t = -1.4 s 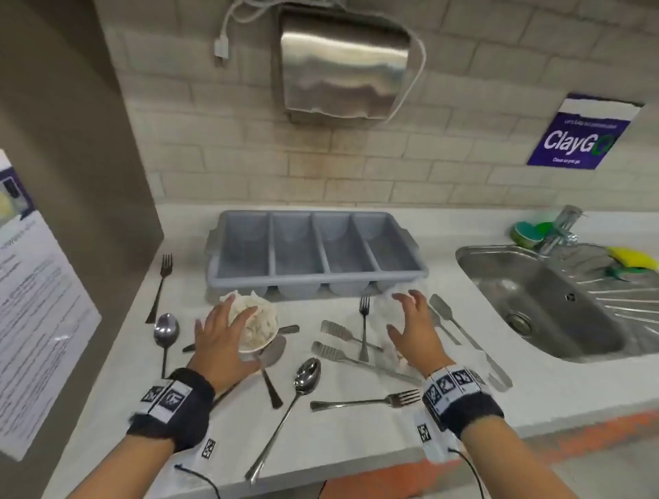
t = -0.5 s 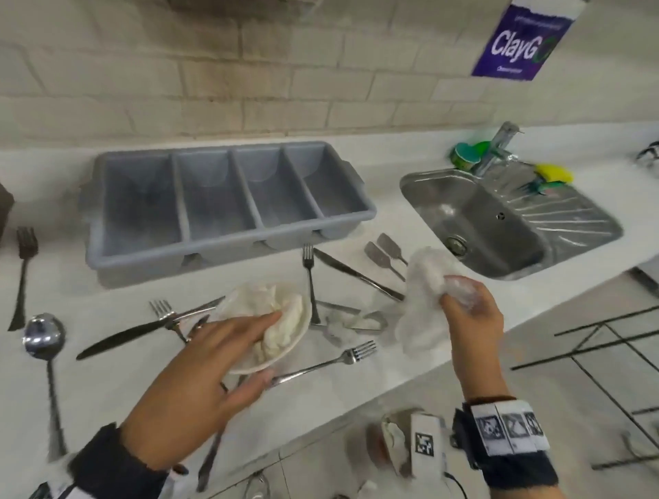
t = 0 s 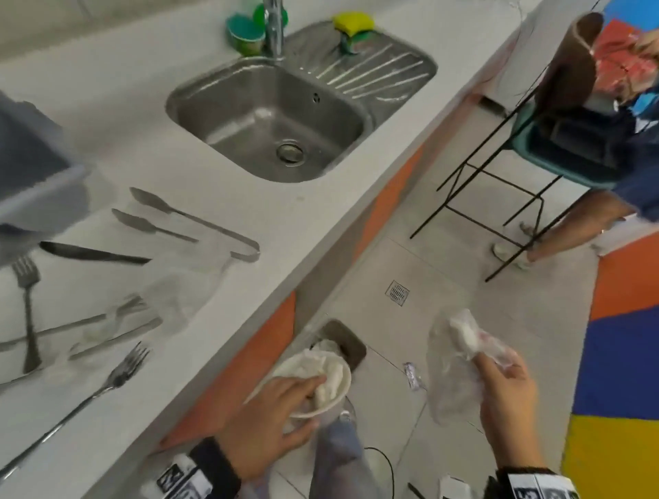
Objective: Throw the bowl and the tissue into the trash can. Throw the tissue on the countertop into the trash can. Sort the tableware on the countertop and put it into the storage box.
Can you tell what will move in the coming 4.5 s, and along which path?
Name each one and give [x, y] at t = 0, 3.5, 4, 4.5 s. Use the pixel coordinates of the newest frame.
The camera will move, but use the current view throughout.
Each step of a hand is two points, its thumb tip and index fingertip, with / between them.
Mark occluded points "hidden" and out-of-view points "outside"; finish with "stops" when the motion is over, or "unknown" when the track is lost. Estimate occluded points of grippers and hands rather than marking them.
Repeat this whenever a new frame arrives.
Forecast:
white paper bowl: [310, 383] [336, 340] [336, 340] hidden
thin crumpled tissue: [458, 362] [338, 333] hidden hidden
long white tissue: [160, 296] [350, 348] [335, 345] hidden
right hand: [470, 353]/[473, 341] [366, 344]/[364, 345] [349, 375]/[345, 375] [223, 394]/[199, 415]

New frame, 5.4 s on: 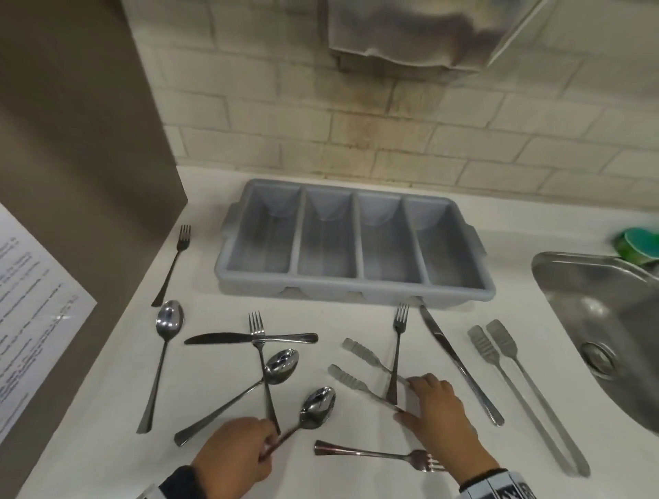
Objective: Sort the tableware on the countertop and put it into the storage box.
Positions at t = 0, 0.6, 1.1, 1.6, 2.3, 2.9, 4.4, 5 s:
metal spoon: [293, 429] [252, 281] [274, 232] [274, 240] stops
metal spoon: [242, 394] [242, 394] [242, 394] [242, 394] [231, 395] [242, 342] [277, 237] [277, 237]
metal tongs: [396, 391] [411, 320] [364, 250] [323, 243] stops
table knife: [251, 337] [251, 337] [251, 337] [251, 337] [249, 329] [365, 317] [378, 250] [378, 250]
metal fork: [396, 352] [396, 352] [396, 352] [396, 352] [396, 352] [396, 352] [388, 350] [422, 250]
left hand: [279, 449]/[286, 433] [235, 302]/[251, 285] [273, 249]/[274, 252] [255, 347]/[267, 339] [220, 402]/[222, 406] [215, 360]/[230, 360] [273, 267]/[274, 270] [243, 382]/[247, 380]
right hand: [388, 409]/[403, 378] [418, 332]/[390, 318] [364, 259]/[361, 240] [315, 264]/[326, 255] [290, 331]/[287, 334] [402, 322]/[405, 320] [380, 353]/[385, 351] [442, 266]/[435, 260]

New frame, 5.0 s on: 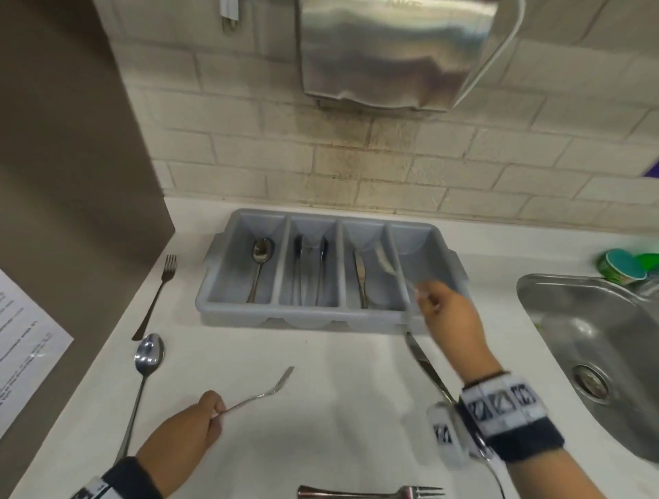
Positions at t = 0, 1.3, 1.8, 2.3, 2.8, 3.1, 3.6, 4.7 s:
metal spoon: [140, 391] [140, 391] [140, 391] [140, 391] [140, 391] [140, 391] [140, 391] [131, 401]
metal tongs: hidden [510, 415] [534, 416] [327, 260] [316, 269] stops
table knife: [441, 383] [458, 396] [418, 414] [251, 365] [315, 256] [364, 270] [364, 282] [364, 282]
metal fork: [242, 403] [412, 281] stops
metal fork: [371, 493] [371, 493] [371, 493] [371, 493] [371, 493] [371, 493] [360, 495] [283, 367]
left hand: [221, 421]/[225, 418] [442, 379]/[448, 378] [385, 419]/[395, 423] [244, 354]/[261, 363] [307, 248]/[320, 245] [367, 254]/[370, 251] [382, 260]/[383, 244] [142, 415]/[130, 419]
right hand: [421, 295]/[415, 289] [510, 444]/[519, 426] [533, 437]/[525, 414] [330, 272]/[331, 268] [357, 316]/[355, 300] [421, 401]/[419, 379] outside/[370, 463] [282, 371]/[273, 364]

